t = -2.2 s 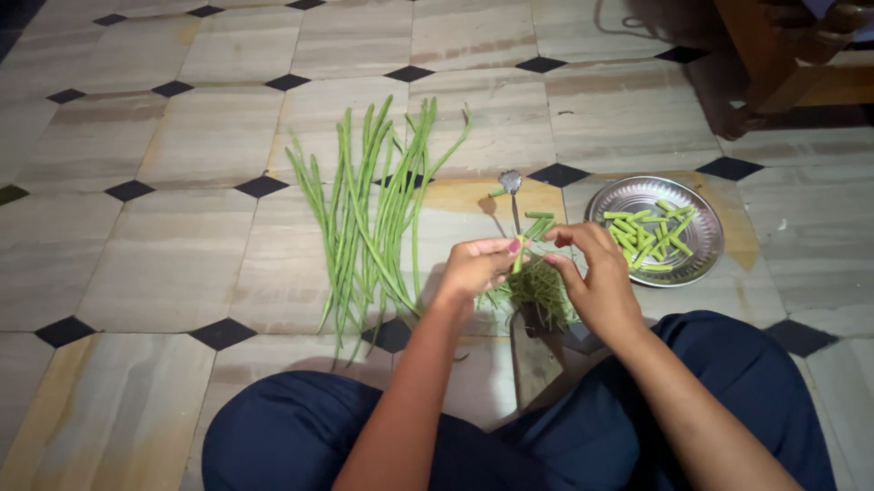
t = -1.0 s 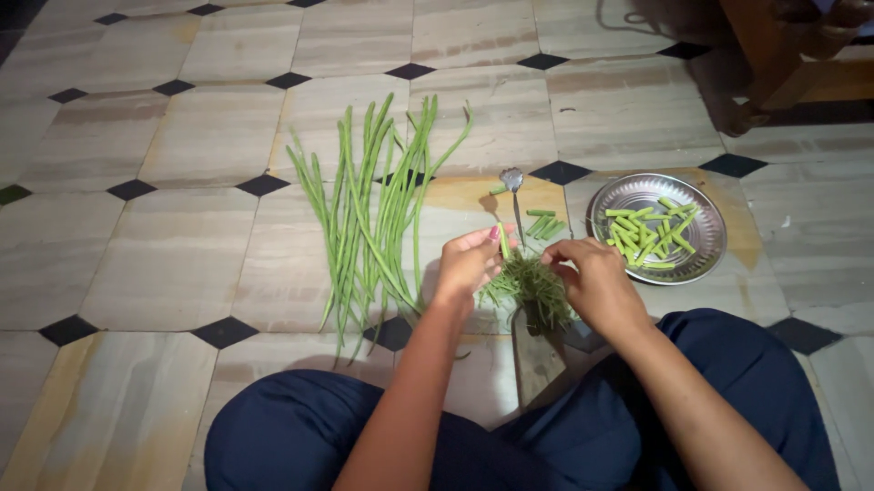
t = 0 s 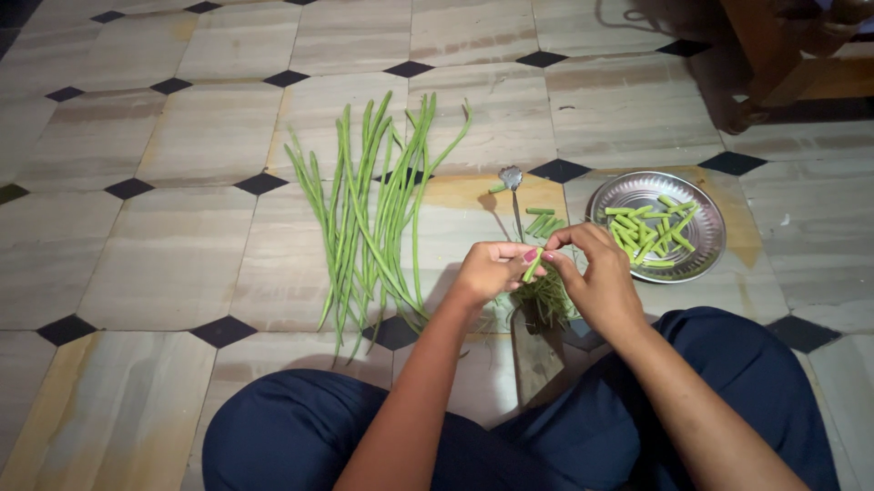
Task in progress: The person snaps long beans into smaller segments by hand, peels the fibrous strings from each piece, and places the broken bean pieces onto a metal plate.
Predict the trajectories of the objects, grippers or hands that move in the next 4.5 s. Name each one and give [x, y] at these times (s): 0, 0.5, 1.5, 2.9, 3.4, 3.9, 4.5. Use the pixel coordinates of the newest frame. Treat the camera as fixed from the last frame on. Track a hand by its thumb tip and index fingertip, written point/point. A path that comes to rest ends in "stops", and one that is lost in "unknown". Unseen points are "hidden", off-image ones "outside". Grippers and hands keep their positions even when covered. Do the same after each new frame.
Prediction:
short green bean segment: [533, 266] [533, 273] [478, 236] [541, 252] [539, 265] stops
left hand: [534, 253]/[544, 257] [534, 261]/[542, 260] [468, 233]/[475, 225] [537, 246]/[541, 242] [530, 245]/[534, 247] [536, 251]/[541, 259] [536, 248]/[540, 253]

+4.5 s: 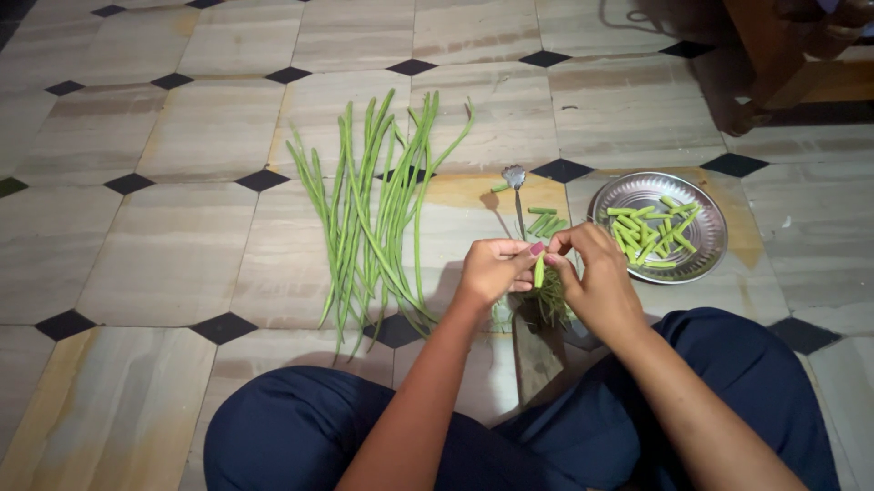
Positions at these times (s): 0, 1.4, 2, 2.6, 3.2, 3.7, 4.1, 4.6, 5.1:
short green bean segment: [539, 270] [538, 268] [523, 250] [516, 242] [542, 252] [651, 211] [604, 265] [613, 240] [585, 254]
left hand: [538, 248]/[542, 253] [536, 245]/[539, 251] [514, 230]/[520, 236] [508, 223]/[518, 235] [514, 229]/[534, 244] [500, 227]/[522, 239] [566, 284]/[577, 283] [558, 272]/[568, 276] [548, 266]/[558, 248]
right hand: [550, 258]/[558, 248] [549, 253]/[557, 244] [545, 267]/[545, 257] [553, 252]/[560, 229] [532, 277]/[552, 235] [654, 227]/[648, 194] [626, 287]/[575, 250] [624, 261]/[595, 233] [601, 277]/[579, 239]

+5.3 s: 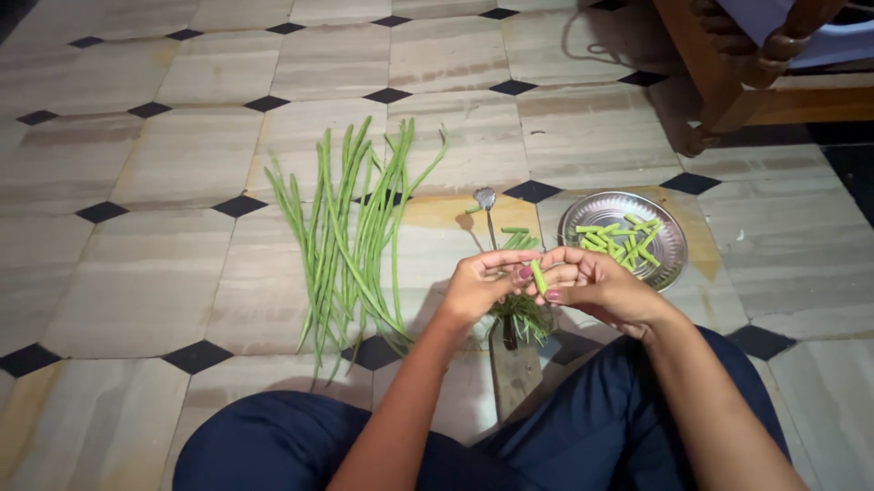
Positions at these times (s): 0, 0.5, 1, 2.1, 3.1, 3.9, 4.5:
short green bean segment: [538, 277] [538, 284] [530, 293] [529, 293] [517, 273] stops
left hand: [528, 272]/[537, 256] [526, 274]/[532, 269] [523, 280]/[530, 273] [526, 277]/[531, 276] [508, 260]/[515, 256] stops
right hand: [550, 296]/[534, 271] [547, 276]/[541, 258] [539, 281]/[541, 265] [534, 276]/[541, 266] [526, 279]/[525, 253] [527, 281]/[524, 258] [530, 280]/[531, 268]

